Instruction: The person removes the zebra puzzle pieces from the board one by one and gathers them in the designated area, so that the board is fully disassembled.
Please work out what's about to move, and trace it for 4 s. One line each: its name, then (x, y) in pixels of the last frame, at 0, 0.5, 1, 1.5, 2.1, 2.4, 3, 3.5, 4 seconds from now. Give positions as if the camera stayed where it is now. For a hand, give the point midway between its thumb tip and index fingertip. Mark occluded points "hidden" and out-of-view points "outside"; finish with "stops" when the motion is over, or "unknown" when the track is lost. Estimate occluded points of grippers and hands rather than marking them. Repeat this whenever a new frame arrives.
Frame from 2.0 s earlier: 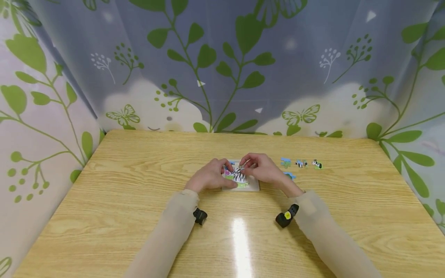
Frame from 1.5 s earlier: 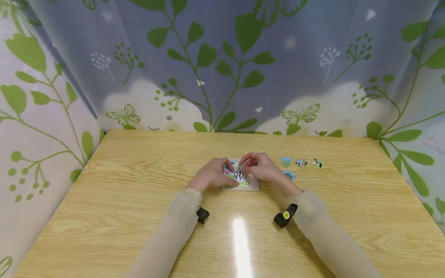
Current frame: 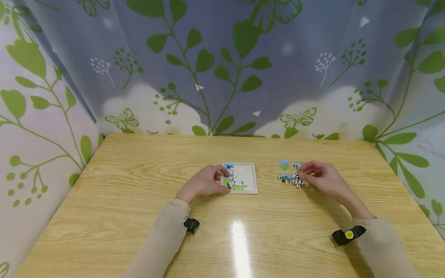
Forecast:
zebra legs and grass puzzle piece: (239, 187) (239, 187) (239, 187) (239, 187) (238, 187) (238, 186) (238, 185) (239, 185) (256, 179)
right hand: (296, 172) (301, 172) (276, 176) (250, 180) (240, 182) (240, 184) (241, 182) (244, 181) (259, 176)

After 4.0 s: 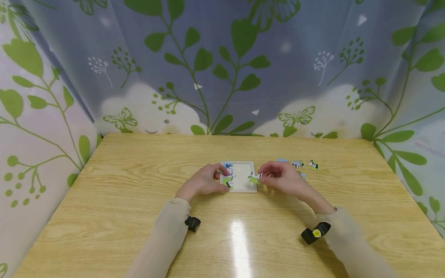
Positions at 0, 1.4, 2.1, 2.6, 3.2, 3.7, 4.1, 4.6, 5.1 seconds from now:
zebra legs and grass puzzle piece: (255, 178) (317, 183) (318, 180) stops
left hand: (229, 181) (227, 181) (226, 180) (224, 171) stops
right hand: (258, 175) (317, 178) (314, 171) (280, 166) (243, 169) (234, 169) stops

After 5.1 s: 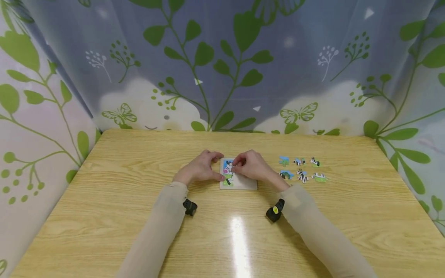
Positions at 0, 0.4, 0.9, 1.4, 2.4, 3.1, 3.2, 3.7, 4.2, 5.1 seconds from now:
blue corner puzzle piece with zebra ear: (228, 164) (228, 164) (228, 163) (227, 163) (228, 161) (248, 166) (253, 167) (278, 176) (290, 186) (290, 188)
right hand: (233, 167) (232, 167) (232, 166) (231, 164) (232, 161) (250, 162) (255, 163) (277, 172) (290, 181) (290, 181)

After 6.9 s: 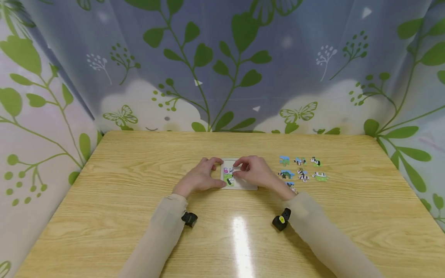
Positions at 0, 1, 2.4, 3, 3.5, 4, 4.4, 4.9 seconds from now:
pink zebra muzzle puzzle piece: (228, 171) (228, 170) (280, 177) (301, 187) (306, 188) stops
right hand: (233, 169) (234, 168) (281, 173) (302, 181) (306, 183) (303, 178) (284, 174) (259, 172)

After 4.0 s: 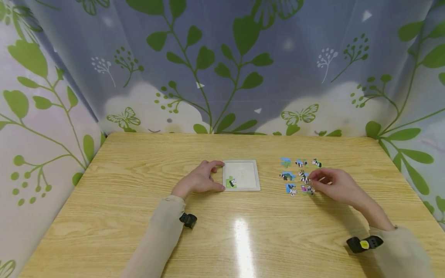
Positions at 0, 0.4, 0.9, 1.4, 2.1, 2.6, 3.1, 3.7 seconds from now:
green corner puzzle piece with hoof: (231, 183) (231, 183) (231, 183) (231, 183) (230, 183) (231, 182) (244, 181) (285, 181)
right hand: (304, 179) (285, 176) (261, 174) (242, 175) (230, 179) (232, 177) (244, 174) (284, 174)

